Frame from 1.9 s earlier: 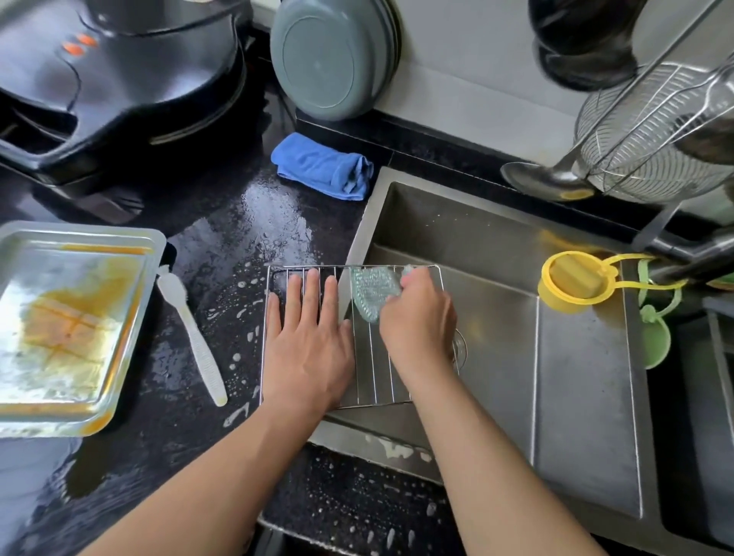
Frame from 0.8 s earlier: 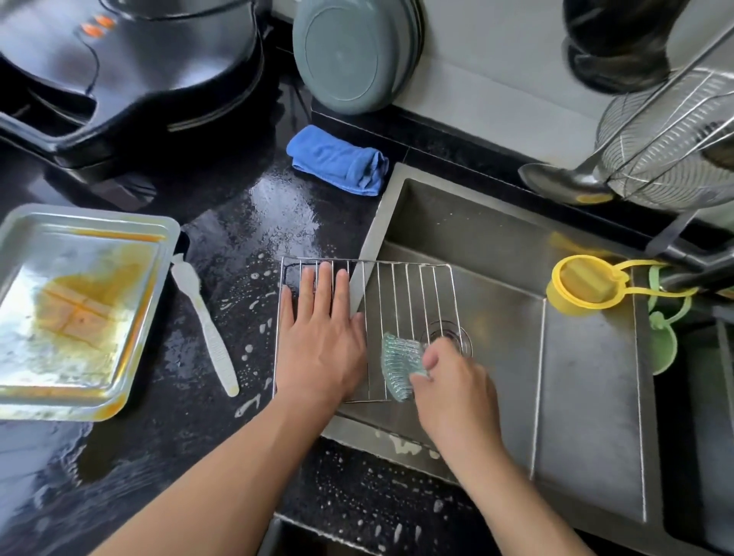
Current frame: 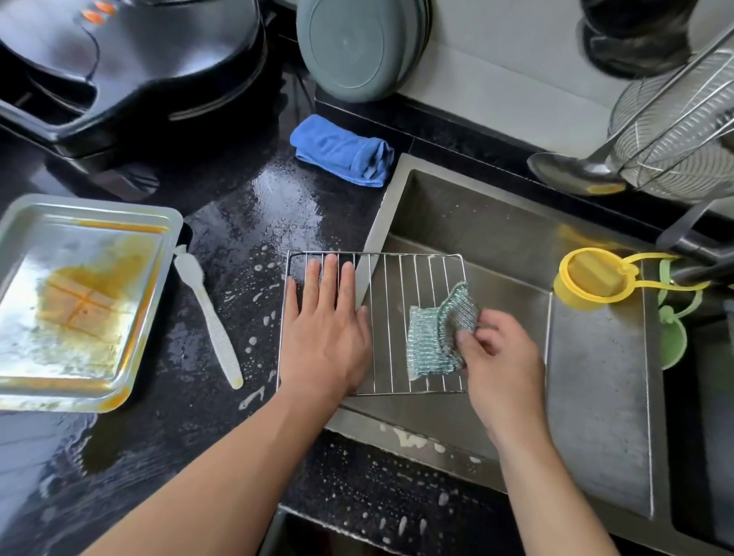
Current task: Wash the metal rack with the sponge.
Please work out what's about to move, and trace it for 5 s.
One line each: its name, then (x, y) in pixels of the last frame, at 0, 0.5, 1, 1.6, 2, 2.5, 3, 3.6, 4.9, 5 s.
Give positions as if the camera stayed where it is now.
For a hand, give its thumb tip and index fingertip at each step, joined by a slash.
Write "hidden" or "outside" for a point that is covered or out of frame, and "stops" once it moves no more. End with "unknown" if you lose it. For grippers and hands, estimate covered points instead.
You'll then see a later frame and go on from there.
metal wire rack: (376, 323) (377, 323) (374, 322) (378, 326) (380, 329) (408, 328) (395, 323) (396, 328) (401, 339) (394, 329)
green mesh sponge: (439, 336) (397, 311) (394, 349) (400, 369) (403, 275) (396, 278) (383, 357) (382, 328) (334, 271) (338, 243)
left hand: (361, 302)/(343, 260) (361, 299)/(343, 264) (359, 303)/(342, 264) (359, 300)/(346, 261) (367, 315)/(355, 269) (349, 329)/(334, 283) (334, 321)/(318, 278) (301, 341)/(305, 279) (291, 339)/(296, 288) (291, 335)/(298, 284)
right hand: (457, 332)/(463, 316) (411, 320)/(417, 306) (411, 353)/(417, 359) (414, 379)/(433, 410) (419, 286)/(420, 298) (417, 274)/(422, 290) (390, 359)/(399, 337) (380, 365)/(376, 318) (332, 297)/(322, 282) (336, 266)/(329, 246)

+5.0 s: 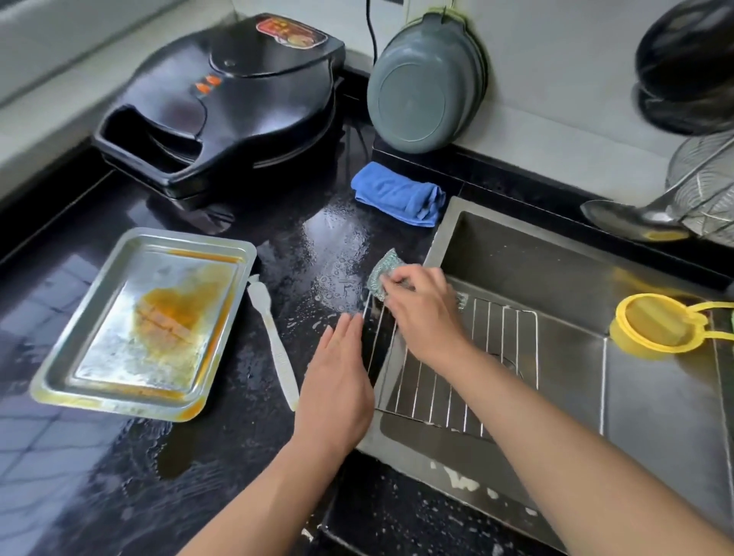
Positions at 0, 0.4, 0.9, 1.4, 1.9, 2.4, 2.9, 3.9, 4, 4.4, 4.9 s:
metal wire rack: (445, 365) (441, 345) (439, 323) (438, 331) (434, 329) (438, 337) (446, 330) (445, 346) (444, 346) (446, 348) (442, 342)
green mesh sponge: (392, 277) (374, 317) (365, 352) (387, 381) (382, 332) (448, 260) (349, 305) (500, 372) (461, 353) (525, 300) (512, 375)
left hand: (346, 363)/(354, 315) (343, 406)/(333, 364) (338, 410)/(346, 370) (343, 386)/(369, 333) (368, 388)/(363, 335) (368, 388)/(363, 337) (369, 385)/(360, 338) (373, 384)/(364, 331) stops
right hand: (389, 300)/(383, 280) (368, 342)/(355, 326) (364, 380)/(351, 360) (374, 403)/(359, 376) (378, 368)/(373, 337) (451, 282)/(445, 275) (344, 321)/(330, 317) (487, 423)/(487, 395) (447, 395)/(448, 378) (530, 333)/(526, 323) (519, 401)/(507, 394)

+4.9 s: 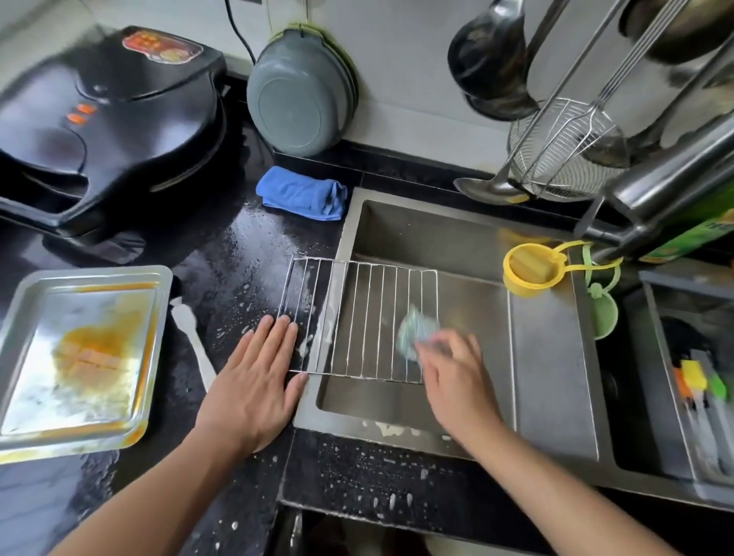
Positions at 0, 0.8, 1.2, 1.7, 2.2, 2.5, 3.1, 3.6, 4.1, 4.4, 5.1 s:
metal wire rack: (359, 320) (359, 330) (371, 357) (396, 348) (313, 424) (325, 413) (213, 451) (206, 440) (209, 431) (221, 444) (212, 421)
green mesh sponge: (417, 335) (439, 378) (489, 358) (609, 334) (453, 372) (432, 385) (377, 427) outside (241, 460) (257, 476) (234, 381)
left hand: (301, 370)/(285, 327) (289, 378)/(302, 330) (321, 389)/(318, 389) (325, 298)/(327, 323) (233, 477)/(229, 483) (276, 474)/(274, 472) (117, 528)/(96, 523) outside/(136, 544) outside/(199, 523) outside/(206, 554) outside/(179, 502)
right hand: (424, 354)/(416, 351) (444, 366)/(437, 355) (513, 341)/(493, 339) (637, 319)/(617, 314) (475, 354)/(469, 343) (456, 362)/(454, 363) (388, 389)/(379, 409) outside (255, 471)/(225, 458) (278, 491)/(276, 487) (227, 397)/(221, 390)

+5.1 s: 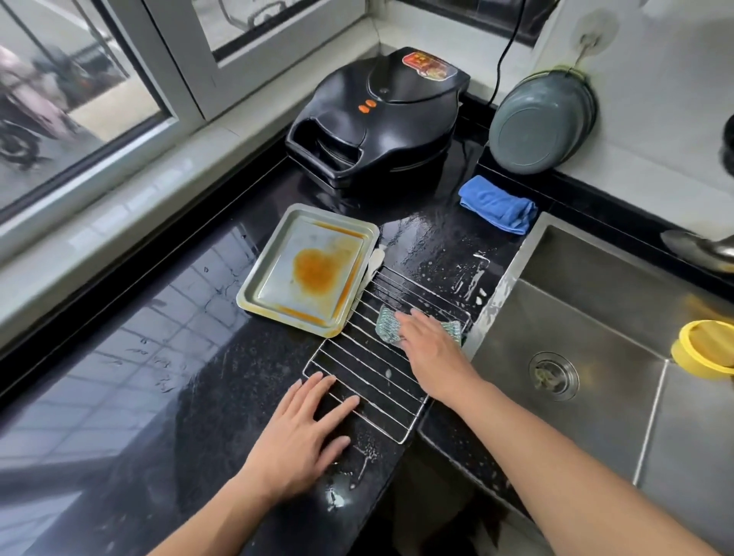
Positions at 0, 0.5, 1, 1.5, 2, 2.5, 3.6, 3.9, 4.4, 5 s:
metal wire rack: (388, 350) (390, 346) (402, 344) (407, 340) (409, 345) (408, 346) (406, 340) (404, 341) (411, 346) (411, 348)
green mesh sponge: (411, 328) (373, 383) (403, 370) (335, 377) (361, 329) (373, 298) (379, 392) (433, 423) (428, 414) (463, 438)
left hand: (345, 434)/(351, 394) (356, 441)/(358, 410) (372, 447)/(373, 405) (376, 448)/(376, 420) (378, 443)/(384, 402) (378, 442)/(385, 401) (379, 446)/(379, 412) (382, 446)/(388, 405) (322, 405)/(340, 374) (316, 410)/(332, 384)
right hand: (405, 337)/(397, 332) (374, 422)/(366, 386) (406, 408)/(392, 373) (357, 398)/(328, 378) (378, 355)/(352, 328) (384, 314)/(366, 295) (399, 413)/(369, 393) (450, 439)/(425, 418) (457, 435)/(414, 406) (485, 457)/(449, 427)

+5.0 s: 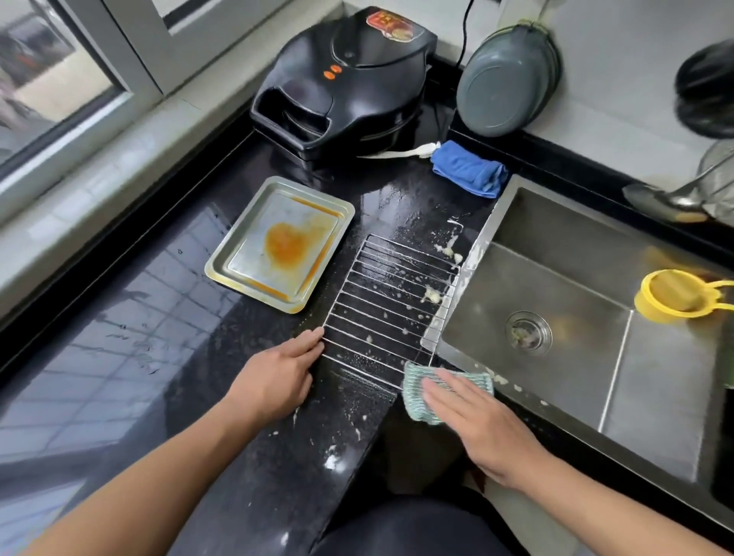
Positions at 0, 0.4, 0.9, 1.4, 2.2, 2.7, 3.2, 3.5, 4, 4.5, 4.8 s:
metal wire rack: (390, 315) (395, 309) (390, 307) (395, 308) (392, 307) (393, 298) (395, 302) (426, 286) (617, 344) (612, 360) (622, 355)
green mesh sponge: (442, 393) (424, 329) (447, 260) (344, 258) (442, 271) (449, 384) (589, 358) (609, 361) outside outside outside
left hand: (301, 380)/(315, 354) (375, 337)/(372, 304) (374, 340)/(375, 306) (376, 339)/(376, 307) (379, 338)/(379, 305) (383, 332)/(378, 294) (341, 312)/(338, 297) (379, 287)/(387, 291) (578, 327)/(591, 323) (585, 336)/(587, 335) (589, 334)/(599, 333)
right hand: (462, 409)/(427, 384) (451, 348)/(422, 319) (461, 285)/(446, 252) (374, 272)/(340, 254) (461, 299)/(435, 268) (466, 403)/(430, 383) (605, 360)/(590, 344) (609, 361)/(598, 348) outside outside outside

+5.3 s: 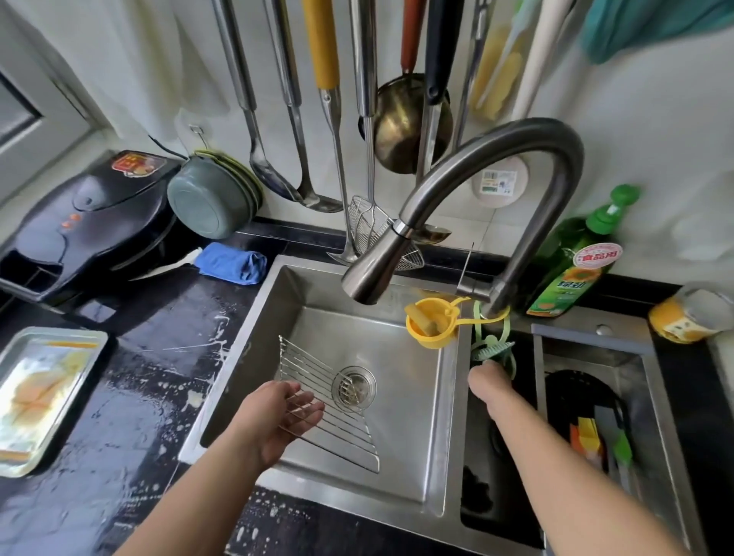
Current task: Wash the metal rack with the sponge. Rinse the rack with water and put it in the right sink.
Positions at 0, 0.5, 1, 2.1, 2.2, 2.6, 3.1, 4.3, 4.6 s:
metal wire rack: (326, 404) (321, 407) (305, 389) (344, 372) (347, 373) (352, 371) (370, 389) (364, 392) (362, 391)
green mesh sponge: (494, 350) (485, 355) (474, 361) stops
pull-out faucet spray head: (376, 266) (376, 266) (376, 266) (406, 353) (405, 353) (354, 350) (357, 334) (404, 319) (404, 323)
thin metal faucet lever: (466, 268) (468, 265) (455, 267) (447, 277) stops
left hand: (297, 391)/(305, 390) (296, 384)/(307, 381) (296, 361)/(305, 360) (317, 388)/(323, 389) (318, 396)/(325, 400) (323, 405)/(334, 402) (335, 419)/(339, 409) (323, 418)/(333, 413) (322, 417)/(333, 412)
right hand: (481, 376)/(481, 373) (459, 289)/(474, 264) (438, 308)/(461, 264) (389, 349)/(403, 342) (389, 348)/(406, 341) (340, 345)/(358, 338) (345, 328)/(361, 323) (390, 310)/(407, 297) (389, 314)/(411, 295)

